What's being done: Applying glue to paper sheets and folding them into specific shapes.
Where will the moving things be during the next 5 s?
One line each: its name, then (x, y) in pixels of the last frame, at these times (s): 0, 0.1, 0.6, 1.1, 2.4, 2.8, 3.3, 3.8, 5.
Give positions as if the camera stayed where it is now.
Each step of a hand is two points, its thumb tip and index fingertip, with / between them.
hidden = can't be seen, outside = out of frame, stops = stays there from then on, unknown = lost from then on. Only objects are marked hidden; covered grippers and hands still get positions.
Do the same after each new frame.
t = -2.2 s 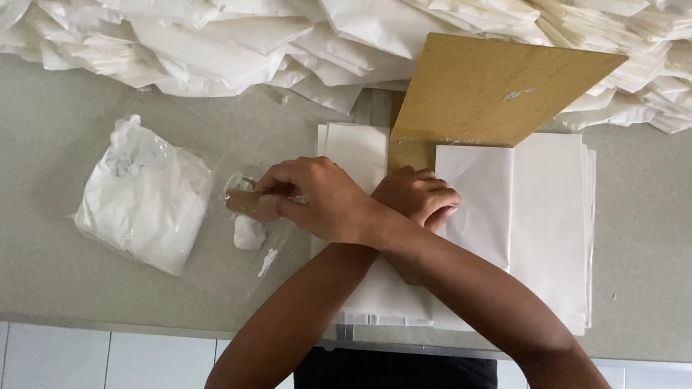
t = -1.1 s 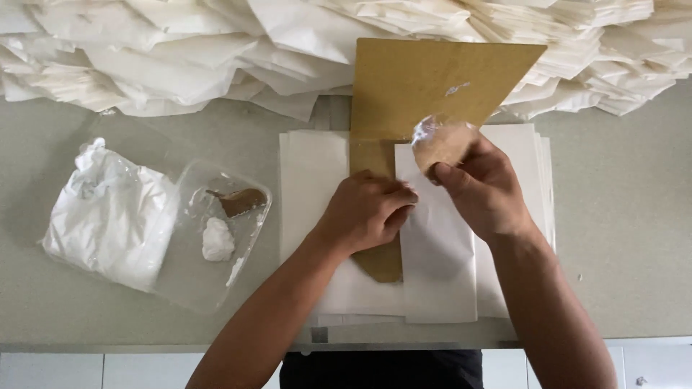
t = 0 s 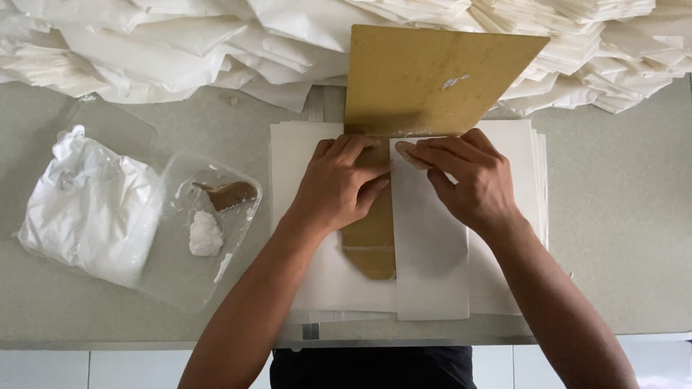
rounded cardboard glue spreader: (413, 155) (406, 156) (392, 160) (391, 172) (441, 142) (405, 163) (402, 178) (403, 186) (201, 230)
left hand: (386, 179)/(389, 172) (386, 174)/(387, 166) (338, 136)/(337, 105) (332, 152)/(353, 135) (424, 263)/(415, 252) (424, 255)/(411, 249) (425, 256)/(414, 249) (429, 256)/(420, 245) (410, 244)/(406, 250)
right hand: (424, 154)/(410, 145) (426, 162)/(410, 152) (412, 161)/(399, 156) (405, 173)/(396, 167) (420, 149)/(419, 140) (428, 163)/(401, 159) (419, 175)/(396, 176) (426, 178)/(401, 181) (227, 211)/(200, 227)

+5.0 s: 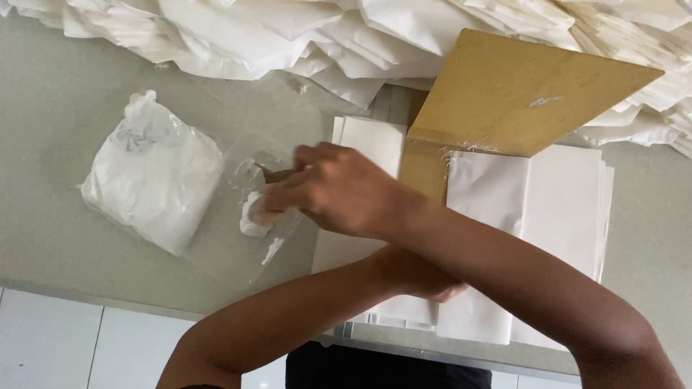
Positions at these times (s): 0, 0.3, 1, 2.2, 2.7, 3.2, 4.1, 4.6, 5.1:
rounded cardboard glue spreader: (265, 211) (256, 206) (460, 171) (454, 223) (486, 178) (512, 176) (465, 194) (463, 238) (459, 146)
left hand: (457, 257)/(449, 262) (455, 253)/(445, 259) (474, 273)/(456, 270) (474, 313)/(446, 277) (491, 304)/(468, 278) (447, 136)/(401, 93) (411, 131)/(415, 126) (413, 131)/(416, 124) (410, 131)/(414, 119)
right hand: (291, 196)/(265, 208) (275, 197)/(259, 211) (442, 179)/(452, 168) (472, 218)/(446, 221) (488, 192)/(480, 185) (509, 191)/(512, 177) (483, 198)/(464, 195) (480, 238)/(455, 242) (480, 145)/(474, 140)

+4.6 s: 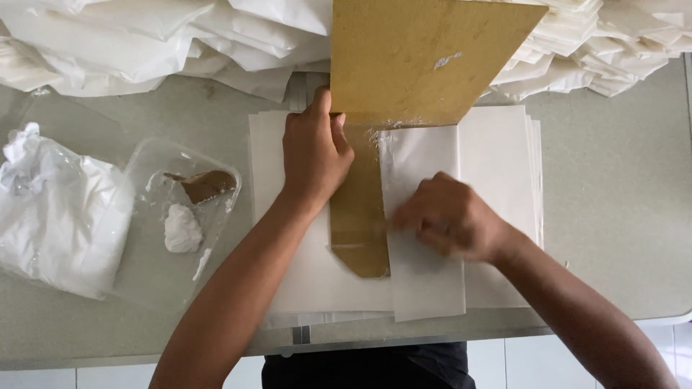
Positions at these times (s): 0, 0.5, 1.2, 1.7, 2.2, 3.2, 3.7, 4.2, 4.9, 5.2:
rounded cardboard glue spreader: (402, 221) (384, 127) (382, 134) (383, 142) (385, 138) (417, 213) (392, 243) (401, 203) (413, 191) (414, 196)
right hand: (419, 218)/(394, 227) (405, 122)/(397, 119) (409, 130)/(389, 129) (410, 134)/(388, 139) (415, 132)/(390, 137) (408, 228)/(406, 213) (422, 241)/(406, 245) (438, 200)/(406, 206) (415, 204)/(418, 192) (419, 198)/(405, 190)

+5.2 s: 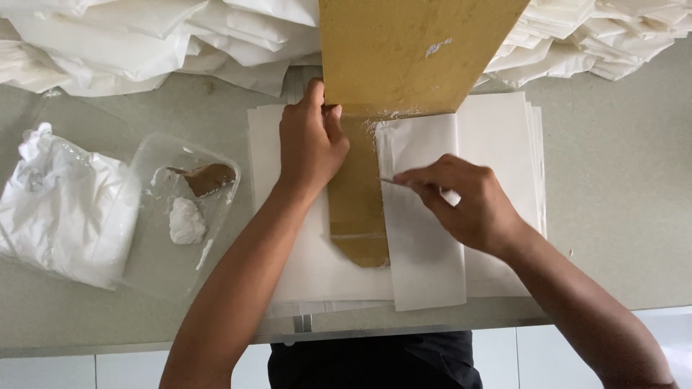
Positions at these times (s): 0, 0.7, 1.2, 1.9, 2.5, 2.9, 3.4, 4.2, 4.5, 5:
rounded cardboard glue spreader: (409, 184) (404, 229) (389, 145) (392, 197) (395, 282) (391, 263) (410, 241) (408, 263) (398, 283) (401, 227)
right hand: (413, 186)/(399, 178) (412, 225)/(391, 236) (400, 140)/(383, 138) (401, 190)/(386, 189) (410, 288)/(394, 279) (412, 273)/(391, 261) (416, 247)/(400, 244) (434, 271)/(408, 270) (402, 293)/(393, 289) (429, 235)/(397, 234)

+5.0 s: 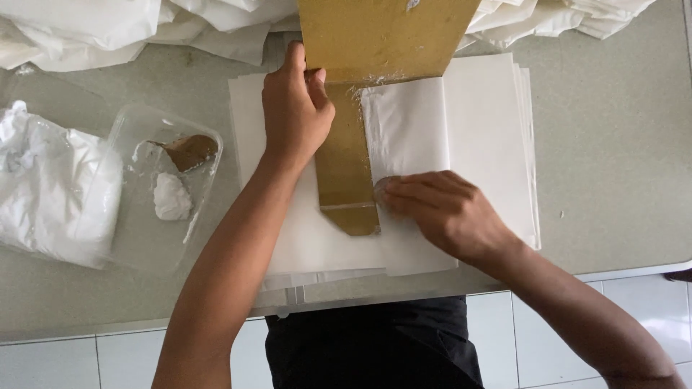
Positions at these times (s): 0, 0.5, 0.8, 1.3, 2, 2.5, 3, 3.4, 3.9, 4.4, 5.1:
rounded cardboard glue spreader: (389, 194) (395, 201) (374, 105) (381, 157) (405, 271) (207, 180) (202, 173) stops
left hand: (314, 77)/(307, 76) (312, 78)/(304, 80) (314, 73)/(307, 76) (312, 75)/(307, 76) (314, 73)/(308, 72) (317, 75)/(312, 74) (315, 79)/(305, 82) (317, 72)/(306, 28) (311, 97)/(288, 67) (302, 121)/(269, 73) (295, 134)/(264, 87)
right hand: (416, 199)/(384, 199) (411, 197)/(384, 195) (404, 105)/(370, 98) (402, 155)/(374, 157) (408, 265)/(392, 271) (220, 157)/(215, 173) (241, 131)/(234, 148) (418, 81)/(428, 91) (459, 62)/(442, 92) (436, 78)/(449, 85) (469, 55)/(456, 99)

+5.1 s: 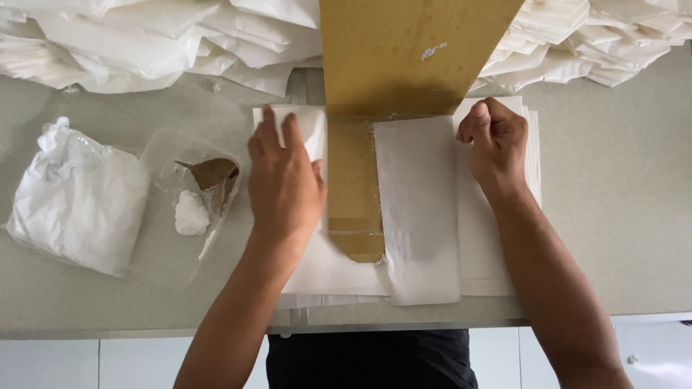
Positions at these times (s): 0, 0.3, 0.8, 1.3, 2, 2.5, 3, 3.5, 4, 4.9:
left hand: (312, 164)/(287, 120) (307, 170)/(260, 117) (286, 181)/(259, 145) (287, 183)/(266, 156) (364, 180)/(349, 203) (380, 185)/(370, 203) (382, 187)/(371, 201) (361, 202)/(370, 178) (352, 178)/(377, 143) (373, 260)/(383, 226)
right hand: (480, 101)/(467, 139) (455, 108)/(484, 100) (456, 110)/(466, 108) (453, 109)/(468, 109) (429, 128)/(448, 113) (432, 130)/(445, 118) (431, 128)/(444, 118) (431, 131)/(444, 116) (429, 130)/(446, 118) (432, 135)/(445, 115)

